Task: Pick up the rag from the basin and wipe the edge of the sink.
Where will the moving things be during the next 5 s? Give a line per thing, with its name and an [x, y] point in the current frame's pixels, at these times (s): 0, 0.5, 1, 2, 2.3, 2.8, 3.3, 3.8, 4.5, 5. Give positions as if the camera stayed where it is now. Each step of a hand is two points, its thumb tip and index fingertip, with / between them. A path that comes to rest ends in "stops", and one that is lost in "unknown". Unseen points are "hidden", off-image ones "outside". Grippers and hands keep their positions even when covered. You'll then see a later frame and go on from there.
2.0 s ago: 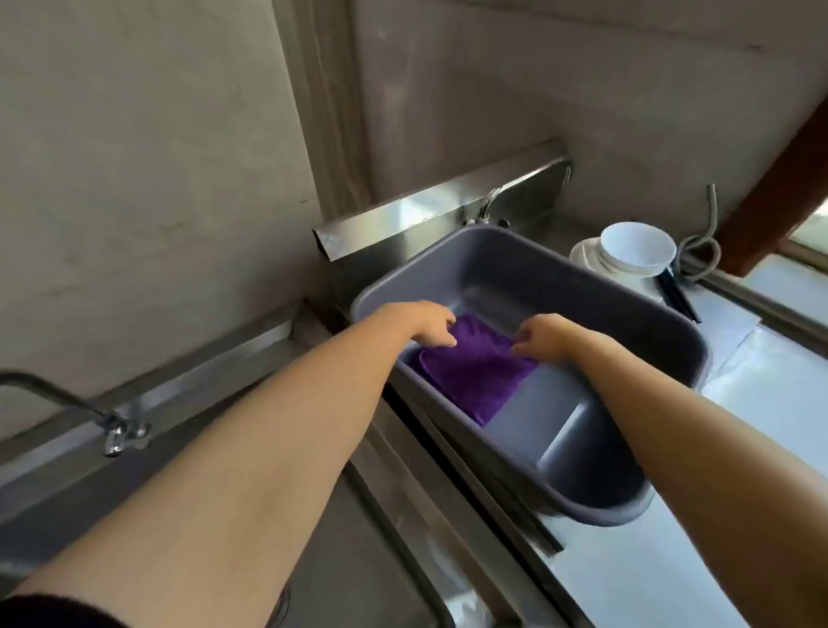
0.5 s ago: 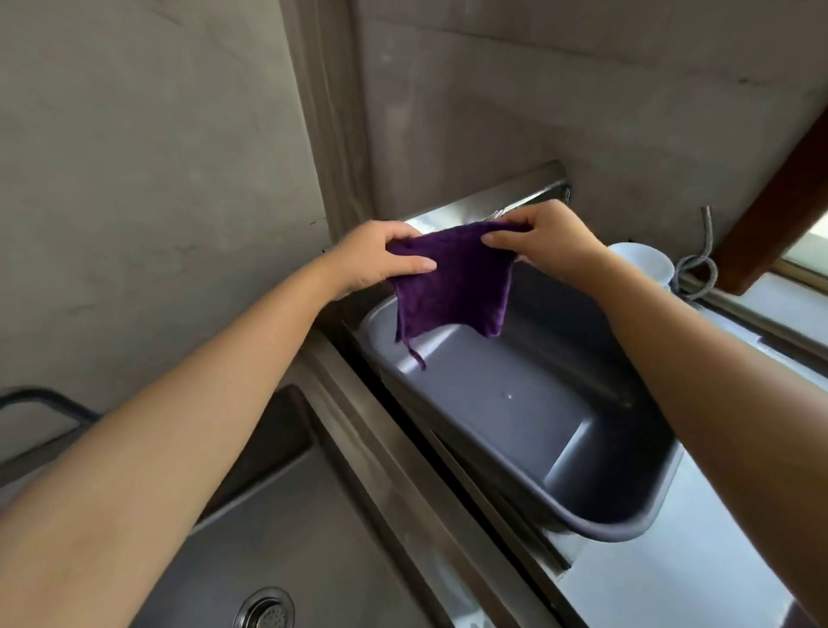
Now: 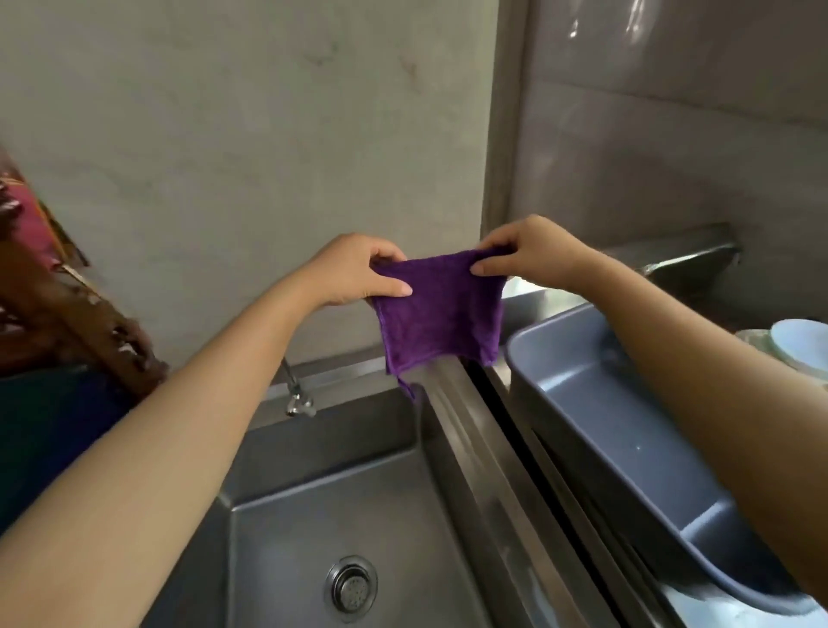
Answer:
purple rag: [440, 311] [190, 401] [30, 570] [129, 518] [160, 473] [198, 436] [173, 444] [145, 515] outside outside
left hand: [410, 292]/[415, 274] [134, 391]/[146, 367] outside [108, 516]/[96, 490] [118, 506]/[104, 481] [116, 508]/[110, 481] [117, 507]/[109, 480] [87, 588]/[84, 550] outside outside
right hand: [474, 268]/[471, 265] [225, 351]/[225, 345] [74, 507]/[79, 506] [114, 540]/[122, 500] [140, 486]/[143, 457] [190, 443]/[190, 426] [151, 451]/[152, 433] [135, 528]/[131, 503] outside outside

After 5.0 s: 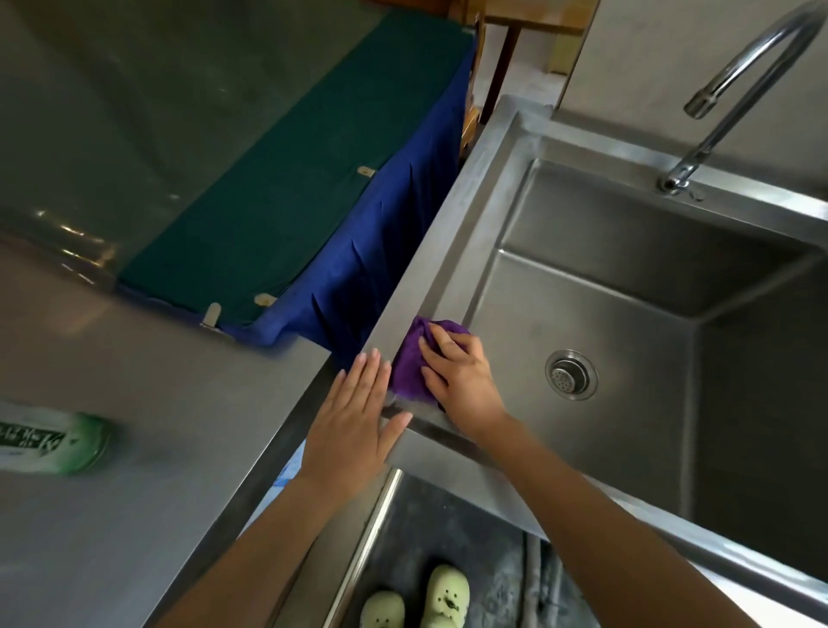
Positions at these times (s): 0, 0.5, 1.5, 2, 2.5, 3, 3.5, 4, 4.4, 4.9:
purple rag: [427, 359] [428, 411] [528, 468] [676, 542] [763, 590] [721, 534] [689, 448] [650, 524] [705, 552] outside
left hand: [405, 402]/[379, 365] [397, 442]/[365, 400] [429, 466]/[406, 407] [558, 513]/[534, 443] [592, 526]/[563, 459] [663, 486]/[664, 485] [696, 448]/[713, 426] [652, 512]/[683, 468] [733, 570]/[751, 538] outside
right hand: [423, 368]/[422, 353] [415, 420]/[396, 404] [477, 469]/[484, 453] [622, 529]/[630, 523] [707, 549]/[714, 559] [721, 507]/[711, 480] [736, 431]/[724, 413] [680, 514]/[680, 493] [797, 611]/outside outside

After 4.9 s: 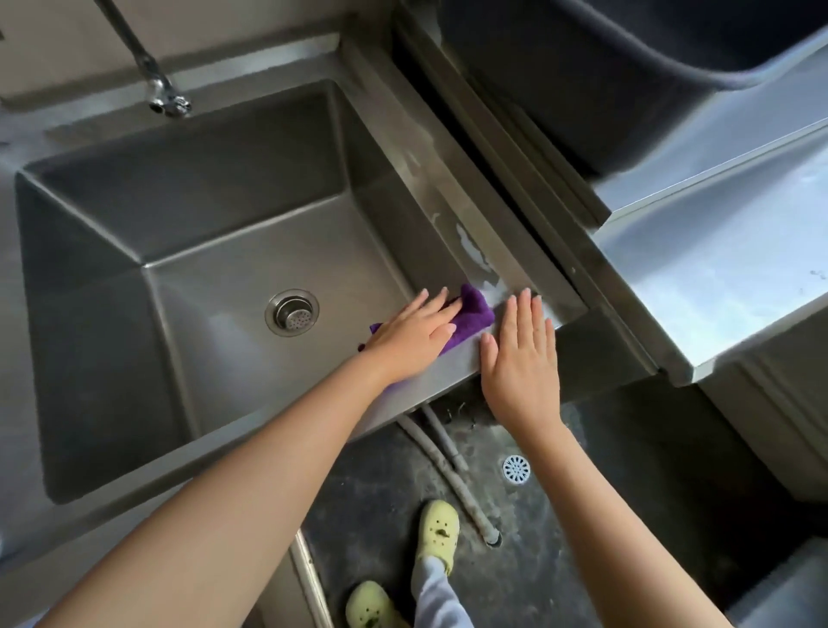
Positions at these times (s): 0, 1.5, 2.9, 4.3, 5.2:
purple rag: [446, 324] [436, 201] [377, 111] [342, 92] [320, 78]
left hand: [452, 318]/[464, 293] [442, 195]/[429, 166] [379, 109]/[373, 84] [264, 114]/[225, 70] [254, 137]/[216, 82]
right hand: [486, 330]/[514, 294] [474, 225]/[480, 204] [395, 110]/[406, 80] [344, 102]/[357, 70] [320, 78]/[320, 61]

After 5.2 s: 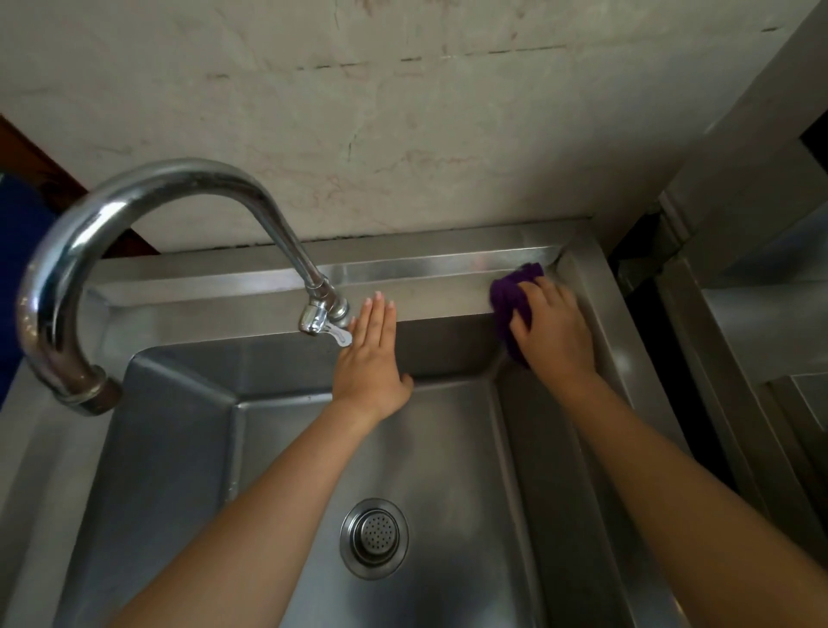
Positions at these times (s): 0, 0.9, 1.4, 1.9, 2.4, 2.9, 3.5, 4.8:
purple rag: [517, 308] [407, 313] [429, 314] [526, 318] [558, 393] [580, 391] [591, 520] [268, 476]
left hand: [408, 367]/[386, 294] [322, 377]/[285, 305] [315, 383]/[285, 306] [428, 380]/[397, 320] [472, 342]/[448, 285] [471, 350]/[447, 286] [576, 475]/[582, 477] [236, 433]/[247, 435]
right hand: [518, 312]/[525, 285] [405, 322]/[398, 289] [424, 315]/[423, 285] [525, 311]/[531, 284] [558, 390]/[563, 361] [588, 379]/[590, 344] [578, 547]/[600, 492] [333, 336]/[360, 335]

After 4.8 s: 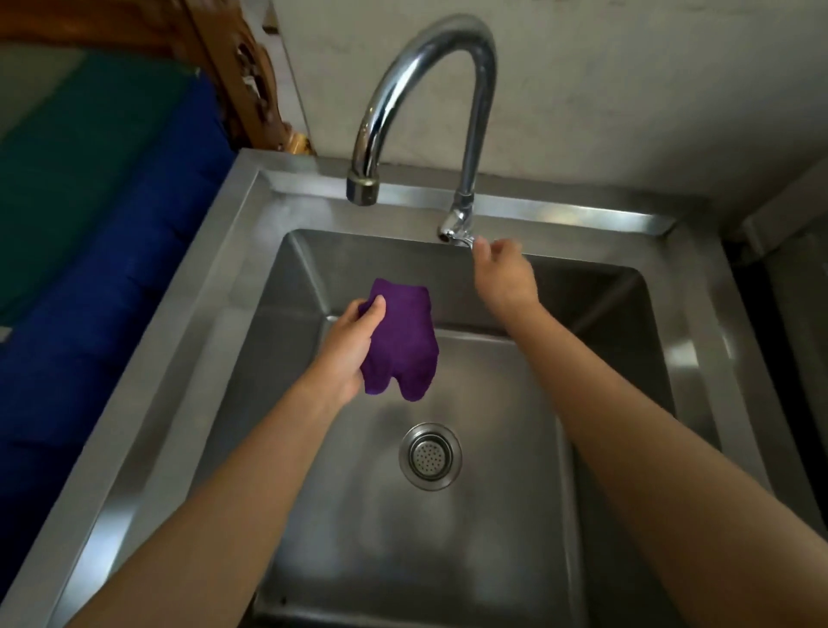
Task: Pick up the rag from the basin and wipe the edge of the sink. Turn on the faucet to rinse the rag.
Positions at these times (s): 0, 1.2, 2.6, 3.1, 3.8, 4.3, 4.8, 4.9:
purple rag: [401, 339] [386, 297] [381, 295] [394, 295] [370, 302] [374, 288] [380, 299] [381, 295]
left hand: [385, 296]/[390, 302] [368, 264]/[378, 260] [366, 266]/[377, 261] [373, 300]/[387, 272] [347, 244]/[371, 282] [341, 231]/[372, 256] [348, 230]/[378, 283] [351, 230]/[372, 283]
right hand: [479, 236]/[490, 249] [438, 206]/[450, 230] [442, 208]/[451, 224] [428, 271]/[420, 283] [362, 261]/[365, 276] [384, 240]/[372, 248] [383, 233]/[387, 268] [391, 233]/[384, 275]

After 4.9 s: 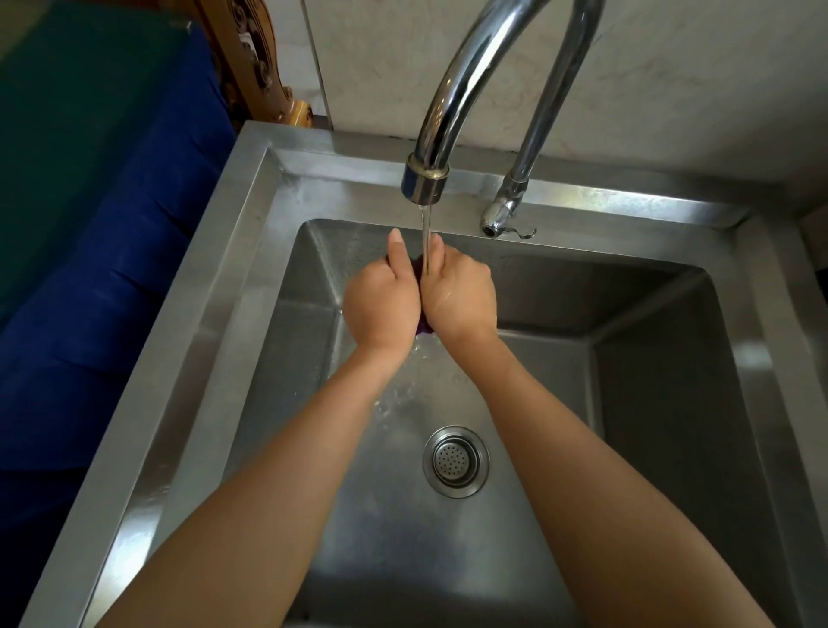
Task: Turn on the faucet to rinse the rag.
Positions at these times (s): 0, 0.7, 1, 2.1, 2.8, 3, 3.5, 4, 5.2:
purple rag: [422, 303] [422, 316] [415, 300] [422, 307] [406, 318] [401, 338] [392, 307] [430, 302] [415, 304]
left hand: [388, 226]/[413, 290] [394, 267]/[402, 291] [388, 247]/[393, 277] [379, 290]/[396, 274] [381, 254]/[397, 278] [402, 273]/[429, 295] [396, 255]/[410, 281] [392, 252]/[416, 281] [405, 246]/[422, 261]
right hand: [433, 229]/[423, 278] [446, 284]/[424, 275] [443, 296]/[436, 283] [461, 294]/[454, 264] [403, 276]/[415, 279] [404, 241]/[411, 276] [365, 279]/[380, 278] [466, 241]/[452, 281] [438, 277]/[433, 253]

